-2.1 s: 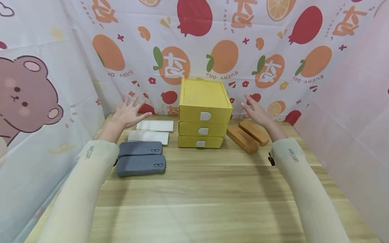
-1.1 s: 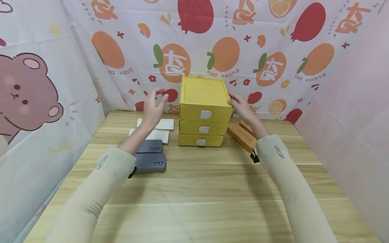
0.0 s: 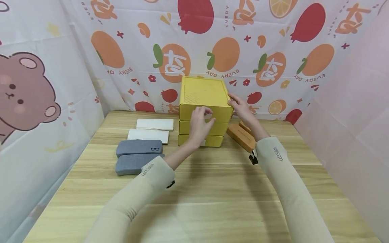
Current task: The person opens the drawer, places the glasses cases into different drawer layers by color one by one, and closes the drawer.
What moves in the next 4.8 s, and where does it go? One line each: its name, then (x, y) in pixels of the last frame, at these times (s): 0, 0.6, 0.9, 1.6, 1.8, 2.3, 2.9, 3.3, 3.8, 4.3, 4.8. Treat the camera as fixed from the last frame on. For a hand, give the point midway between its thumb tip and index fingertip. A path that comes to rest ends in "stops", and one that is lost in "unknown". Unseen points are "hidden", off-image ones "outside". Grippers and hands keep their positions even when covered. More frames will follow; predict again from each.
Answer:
yellow plastic drawer: (205, 113) (206, 113) (206, 113) (206, 115) (206, 116) (207, 117) (207, 118) (207, 118) (207, 119) (207, 120) (207, 123)
left hand: (204, 116) (200, 114) (201, 114) (201, 116) (201, 117) (201, 119) (201, 121) (201, 121) (202, 124) (202, 127) (203, 131)

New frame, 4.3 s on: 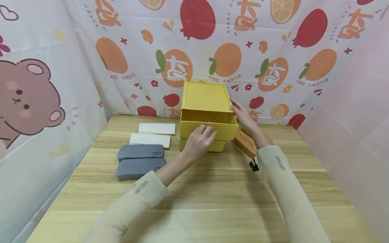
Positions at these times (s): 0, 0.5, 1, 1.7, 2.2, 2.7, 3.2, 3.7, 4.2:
yellow plastic drawer: (208, 125) (209, 127) (210, 129) (210, 131) (210, 132) stops
left hand: (203, 132) (204, 136) (206, 141) (207, 145) (207, 148) (207, 150) (207, 154) stops

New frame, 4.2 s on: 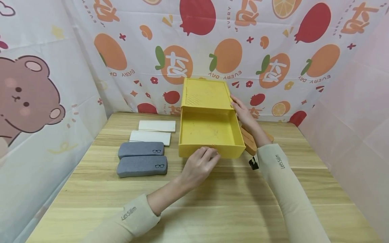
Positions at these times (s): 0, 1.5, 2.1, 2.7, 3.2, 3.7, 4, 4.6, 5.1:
gray glasses case: (142, 166) (142, 166) (142, 166) (145, 168) (146, 169) (147, 170) (146, 170) (145, 167) (141, 156)
left hand: (206, 155) (149, 139) (143, 167) (143, 169) (140, 169) (142, 169) (141, 169) (140, 165) (136, 155)

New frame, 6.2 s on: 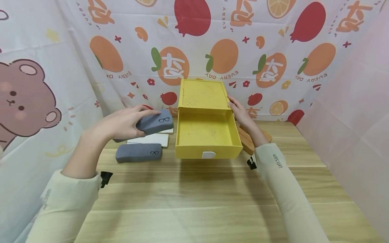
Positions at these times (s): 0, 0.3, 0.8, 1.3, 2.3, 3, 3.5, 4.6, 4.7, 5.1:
gray glasses case: (144, 126) (156, 115) (189, 109) (202, 120) (204, 126) (205, 125) (205, 124) (204, 120) stops
left hand: (141, 124) (154, 114) (189, 111) (202, 122) (202, 128) (200, 131) (199, 129) (198, 123) (197, 123) (190, 119)

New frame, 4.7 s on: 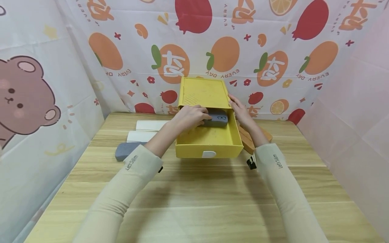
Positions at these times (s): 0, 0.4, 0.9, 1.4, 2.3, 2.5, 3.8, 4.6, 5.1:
gray glasses case: (129, 150) (129, 150) (129, 150) (138, 151) (139, 154) (139, 155) (139, 157) (137, 153) (137, 145)
left hand: (198, 121) (191, 118) (151, 120) (132, 151) (132, 153) (133, 154) (132, 155) (130, 152) (129, 144)

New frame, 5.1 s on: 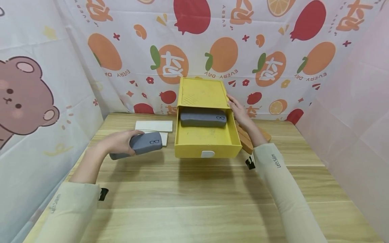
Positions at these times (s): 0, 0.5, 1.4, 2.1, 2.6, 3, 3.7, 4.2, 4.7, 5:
gray glasses case: (136, 145) (137, 135) (146, 115) (175, 114) (194, 118) (203, 122) (206, 130) (205, 134) stops
left hand: (129, 144) (130, 134) (139, 113) (169, 113) (188, 118) (198, 122) (201, 129) (199, 134) stops

